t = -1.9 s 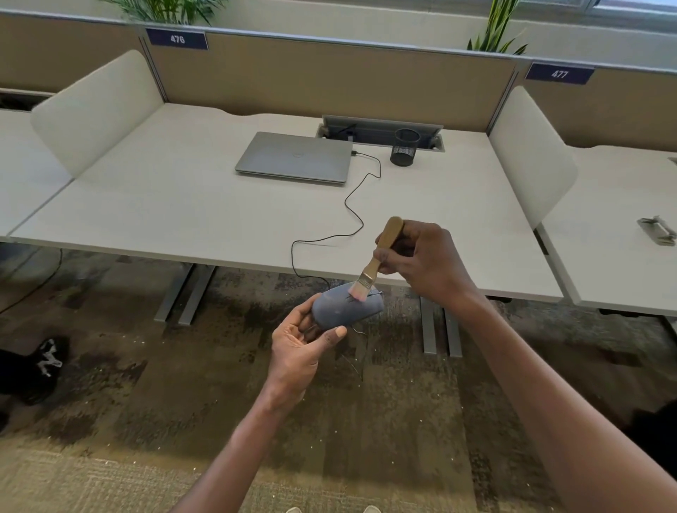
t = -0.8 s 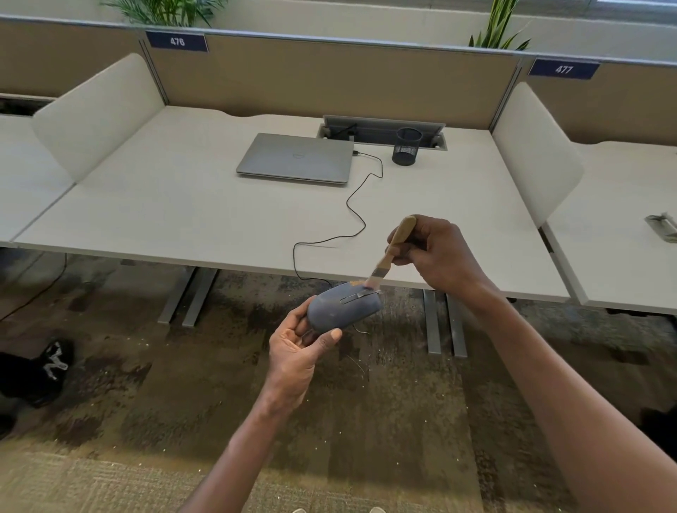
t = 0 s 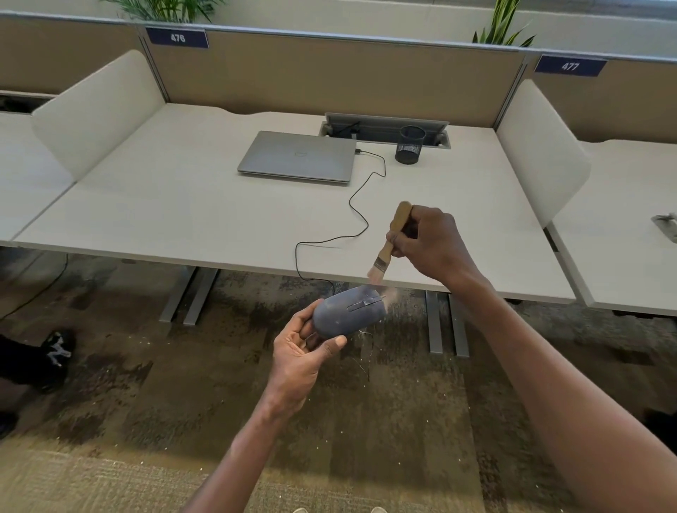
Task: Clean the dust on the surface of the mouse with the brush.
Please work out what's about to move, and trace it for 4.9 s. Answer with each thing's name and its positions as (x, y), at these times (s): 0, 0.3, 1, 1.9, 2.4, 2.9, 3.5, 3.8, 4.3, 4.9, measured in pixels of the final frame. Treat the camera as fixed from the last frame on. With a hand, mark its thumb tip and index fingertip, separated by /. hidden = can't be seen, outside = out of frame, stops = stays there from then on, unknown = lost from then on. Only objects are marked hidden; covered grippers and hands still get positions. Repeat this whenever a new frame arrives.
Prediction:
gray-blue wired mouse: (349, 311) (352, 311) (343, 321) (333, 324) (336, 324) (337, 323) (338, 322) (340, 326) (344, 330) (345, 329)
small wooden-handled brush: (389, 242) (369, 244) (381, 264) (387, 275) (380, 278) (385, 279) (387, 278) (385, 274) (354, 281) (353, 274)
left hand: (345, 342)/(323, 302) (343, 343)/(324, 303) (336, 352)/(318, 313) (328, 358)/(310, 319) (330, 358)/(311, 318) (331, 358)/(312, 317) (332, 357)/(313, 317) (333, 360)/(315, 320) (339, 365)/(320, 324) (338, 365)/(320, 322)
right hand: (395, 235)/(396, 236) (375, 235)/(377, 236) (385, 256)/(386, 256) (391, 266)/(392, 266) (382, 270)/(383, 269) (388, 271)/(390, 269) (389, 270)/(391, 268) (388, 265)/(391, 264) (358, 272)/(364, 270) (358, 266)/(364, 266)

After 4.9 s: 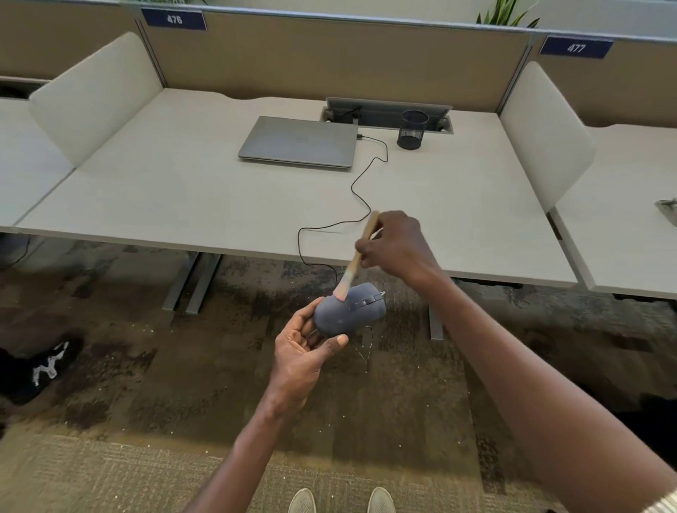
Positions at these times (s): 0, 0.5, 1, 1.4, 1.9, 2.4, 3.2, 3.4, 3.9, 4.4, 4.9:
gray-blue wired mouse: (350, 309) (347, 307) (345, 306) (334, 305) (342, 297) (345, 299) (347, 307) (346, 308) (331, 302) (325, 302) (315, 299)
small wooden-handled brush: (358, 255) (390, 244) (385, 255) (353, 286) (369, 296) (423, 266) (343, 266) (342, 260) (393, 257) (398, 253) (401, 261)
left hand: (344, 344)/(325, 303) (341, 340)/(321, 301) (341, 338)/(321, 300) (340, 336)/(319, 300) (343, 330)/(317, 296) (341, 330)/(318, 295) (343, 337)/(325, 300) (341, 339)/(321, 300) (325, 335)/(305, 296) (317, 337)/(299, 296) (304, 335)/(289, 295)
right hand: (363, 247)/(368, 246) (397, 236)/(402, 233) (388, 247)/(392, 241) (353, 277)/(361, 276) (370, 293)/(379, 288) (423, 262)/(433, 256) (344, 255)/(349, 249) (346, 252)/(352, 247) (400, 251)/(404, 246) (404, 246)/(408, 242) (408, 256)/(411, 254)

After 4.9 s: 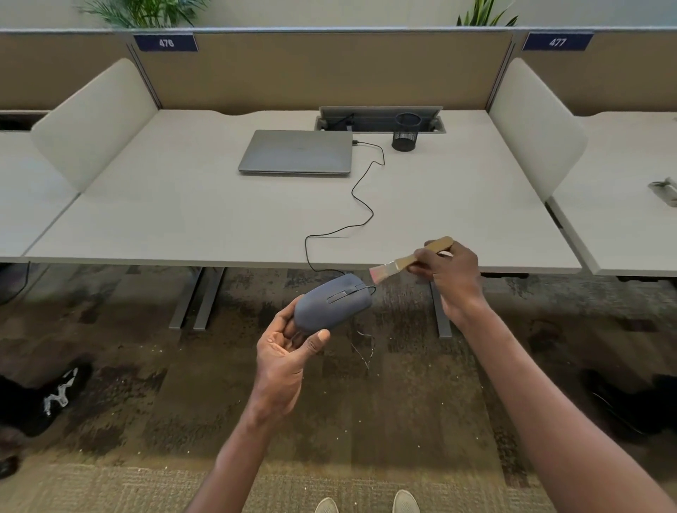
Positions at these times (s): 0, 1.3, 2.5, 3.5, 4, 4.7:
gray-blue wired mouse: (332, 303) (318, 285) (325, 322) (322, 320) (327, 318) (321, 309)
small wooden-handled brush: (411, 259) (425, 268) (409, 285) (395, 291) (392, 283) (399, 282)
left hand: (326, 338)/(306, 301) (312, 312)/(291, 279) (324, 358)/(310, 309) (323, 352)/(300, 306) (327, 350)/(305, 305) (319, 342)/(296, 302)
right hand: (418, 254)/(421, 252) (434, 261)/(439, 260) (418, 278)/(421, 278) (399, 284)/(406, 281) (396, 276)/(404, 271) (406, 276)/(412, 271)

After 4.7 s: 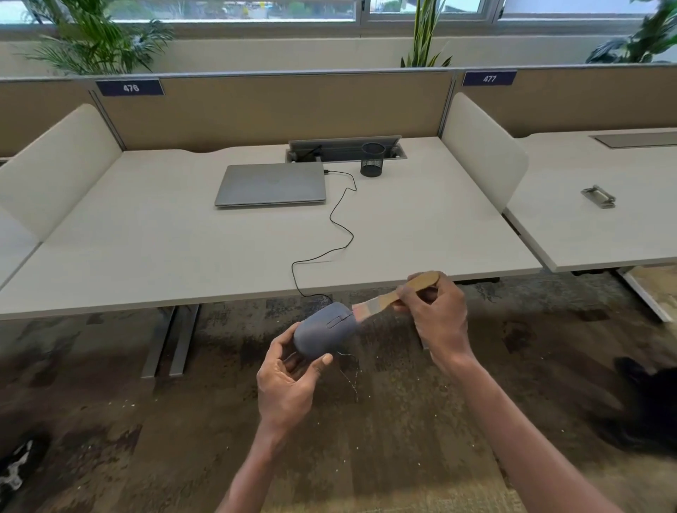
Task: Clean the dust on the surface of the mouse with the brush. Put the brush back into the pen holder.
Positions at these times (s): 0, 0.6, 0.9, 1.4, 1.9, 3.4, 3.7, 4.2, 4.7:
gray-blue wired mouse: (326, 329) (331, 331) (331, 326) (326, 318) (325, 302) (380, 182) (366, 172) (360, 168) (369, 170)
small wooden-handled brush: (396, 295) (369, 270) (381, 273) (401, 286) (414, 285) (422, 134) (402, 121) (380, 142) (373, 152)
left hand: (328, 362)/(300, 326) (334, 363)/(306, 327) (333, 360)/(305, 324) (328, 349)/(301, 317) (327, 332)/(301, 303) (393, 195)/(367, 188) (378, 187)/(356, 176) (373, 181)/(350, 170) (382, 181)/(359, 173)
right hand: (401, 288)/(407, 284) (371, 262)/(378, 254) (385, 263)/(390, 257) (403, 277)/(408, 270) (416, 277)/(424, 269) (430, 126)/(429, 128) (413, 112)/(411, 113) (385, 124)/(386, 134) (379, 133)/(380, 141)

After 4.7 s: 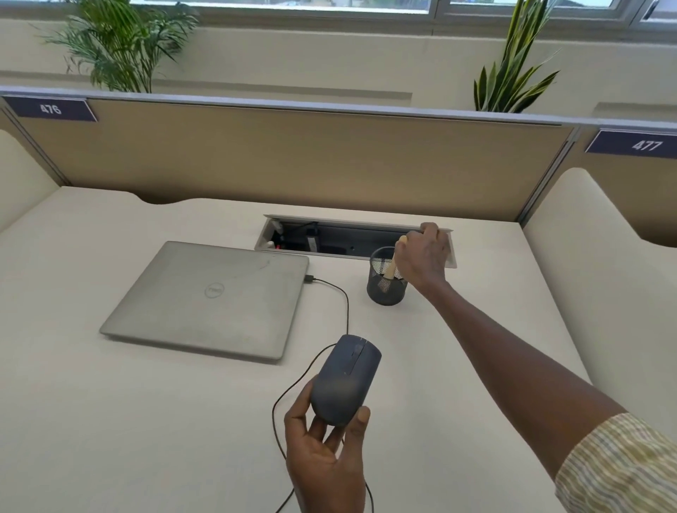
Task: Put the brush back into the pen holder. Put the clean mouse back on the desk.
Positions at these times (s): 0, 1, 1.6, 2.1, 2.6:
gray-blue wired mouse: (346, 379) (369, 381) (401, 398) (405, 417) (409, 434)
left hand: (369, 421)/(322, 385) (391, 408)/(348, 390) (393, 424)/(389, 414) (381, 429)/(397, 462) (378, 429)/(394, 457)
right hand: (406, 240)/(409, 248) (409, 331)/(409, 341) (415, 391)/(415, 371) (419, 411)/(410, 391) (422, 423)/(420, 435)

